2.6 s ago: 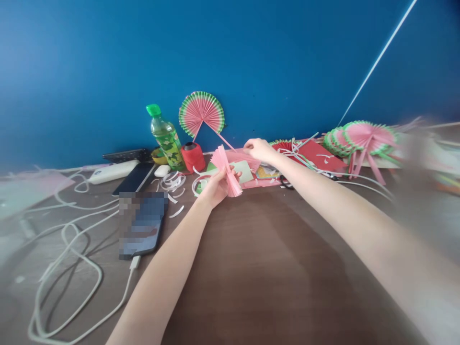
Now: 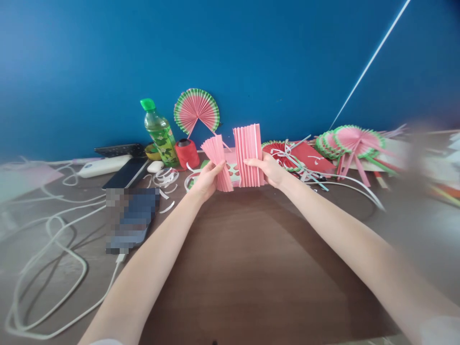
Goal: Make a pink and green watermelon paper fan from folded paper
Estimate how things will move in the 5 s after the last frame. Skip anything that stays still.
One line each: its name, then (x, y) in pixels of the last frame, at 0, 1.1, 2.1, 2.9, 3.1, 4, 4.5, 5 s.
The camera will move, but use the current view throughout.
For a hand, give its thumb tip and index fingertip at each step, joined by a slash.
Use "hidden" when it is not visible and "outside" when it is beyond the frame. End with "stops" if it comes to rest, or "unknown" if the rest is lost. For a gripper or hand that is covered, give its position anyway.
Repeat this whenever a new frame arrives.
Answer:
pink pleated paper with green edges: (218, 164) (225, 163) (226, 165) stops
pink pleated paper with green edges: (249, 155) (247, 158) (246, 160) stops
left hand: (226, 161)/(225, 163) (225, 157)/(230, 162) (227, 159)/(232, 164) (230, 161)/(233, 167) (230, 161)/(232, 167) (233, 161)/(232, 168) (233, 160)/(232, 169) (237, 161)/(234, 168)
right hand: (243, 162)/(241, 156) (237, 161)/(241, 167) (236, 164)/(237, 167) (235, 166)/(241, 170) (235, 167)/(241, 171) (234, 166)/(240, 172) (233, 165)/(236, 160) (234, 163)/(235, 160)

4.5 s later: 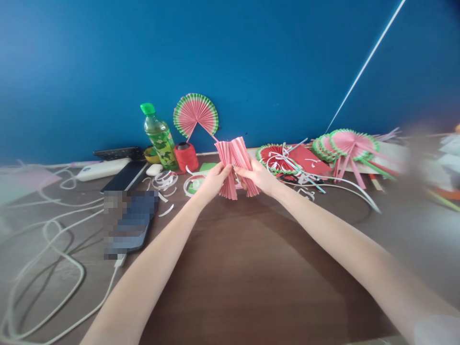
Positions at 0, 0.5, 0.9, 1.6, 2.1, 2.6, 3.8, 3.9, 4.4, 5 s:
left hand: (232, 164)/(231, 172) (236, 164)/(233, 172) (234, 165)/(234, 172) (231, 170)/(230, 176) (229, 173)/(230, 180) (233, 177)/(231, 178) stops

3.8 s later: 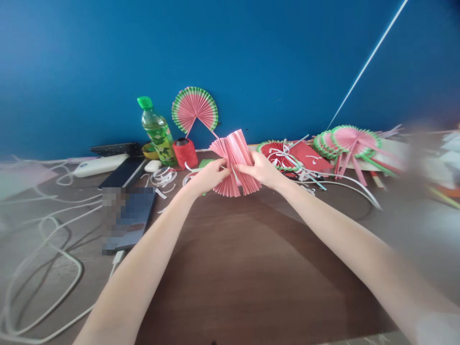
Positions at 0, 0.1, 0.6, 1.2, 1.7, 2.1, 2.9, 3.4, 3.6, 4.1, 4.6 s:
left hand: (230, 170)/(231, 173) (230, 170)/(229, 174) (232, 171)/(228, 175) (232, 173)/(226, 177) (233, 174)/(232, 176) (233, 175)/(232, 175) (238, 178)/(234, 174) (243, 177)/(240, 169) (243, 174)/(240, 165) (231, 162)/(229, 157) (235, 165)/(236, 158)
right hand: (233, 165)/(233, 156) (233, 165)/(233, 157) (232, 167)/(231, 158) (231, 168)/(231, 160) (231, 168)/(231, 160) (230, 168)/(232, 160) (229, 168)/(231, 158) (228, 166)/(233, 159) (228, 163)/(232, 156) (232, 172)/(231, 162) (230, 173)/(232, 166)

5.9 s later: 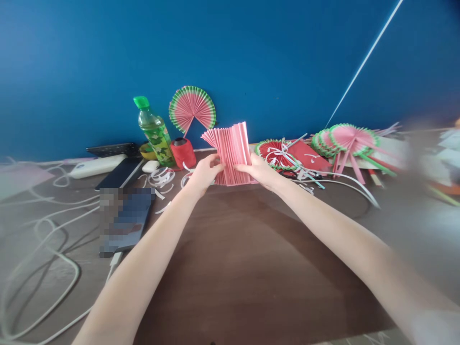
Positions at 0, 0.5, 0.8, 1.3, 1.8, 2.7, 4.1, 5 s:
pink pleated paper with green edges: (222, 156) (224, 158) (226, 160) (229, 162) (232, 164) (236, 166) (241, 172) (252, 163)
pink pleated paper with green edges: (239, 154) (238, 157) (237, 159) (238, 162) (238, 164) (238, 166) (242, 170) (253, 163)
left hand: (226, 165)/(227, 158) (230, 169)/(234, 157) (236, 170)/(238, 160) (237, 175)/(237, 172) (241, 175)/(246, 171) (245, 170)/(244, 172) (247, 173)/(251, 176) (256, 185)/(257, 185)
right hand: (233, 166)/(231, 154) (237, 162)/(235, 167) (235, 162)/(227, 163) (234, 157)/(225, 158) (230, 159)/(223, 161) (236, 166)/(233, 168) (240, 154)/(248, 157) (254, 138)/(265, 152)

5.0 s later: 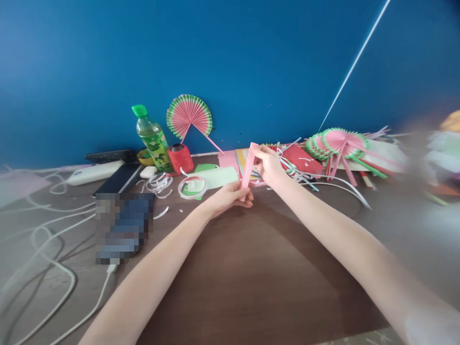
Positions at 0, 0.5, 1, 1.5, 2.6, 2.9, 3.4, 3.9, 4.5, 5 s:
pink pleated paper with green edges: (247, 168) (250, 167) (244, 167) (239, 171) (226, 174) (221, 172) (222, 171) (224, 174) (222, 173) (227, 171)
pink pleated paper with green edges: (249, 168) (251, 167) (245, 167) (240, 171) (236, 174) (232, 172) (235, 171) (231, 174) (227, 173) (231, 170)
left hand: (252, 190)/(253, 189) (251, 189)/(254, 188) (247, 188)/(250, 189) (244, 175)/(249, 184) (234, 176)/(236, 174) (224, 173)/(228, 170) (220, 169)/(229, 168) (227, 173)/(233, 169) (231, 173)/(237, 171) (238, 180)/(240, 173)
right hand: (248, 144)/(260, 157) (253, 141)/(262, 154) (246, 148)/(250, 156) (234, 161)/(238, 161) (235, 168)/(233, 168) (235, 169)/(233, 169) (235, 168)/(236, 166) (231, 174)/(226, 177) (228, 178)/(217, 174) (227, 172)/(221, 177)

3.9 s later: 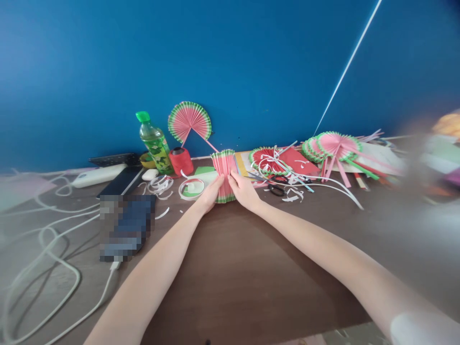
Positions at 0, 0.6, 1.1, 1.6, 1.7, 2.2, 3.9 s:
pink pleated paper with green edges: (222, 176) (220, 175) (225, 173) (229, 169) (228, 172) (236, 185) (237, 201)
pink pleated paper with green edges: (229, 176) (225, 175) (229, 172) (231, 166) (231, 170) (238, 182) (240, 193)
left hand: (225, 175)/(231, 172) (229, 176)/(235, 174) (235, 182)/(237, 176) (173, 180)/(183, 177) (178, 184)/(183, 182) (172, 170)/(174, 171) (173, 185)/(183, 179)
right hand: (229, 177)/(224, 179) (226, 180)/(215, 176) (225, 174)/(220, 179) (233, 183)/(237, 175) (233, 184)/(232, 180) (236, 200)/(238, 186) (235, 188)/(234, 174)

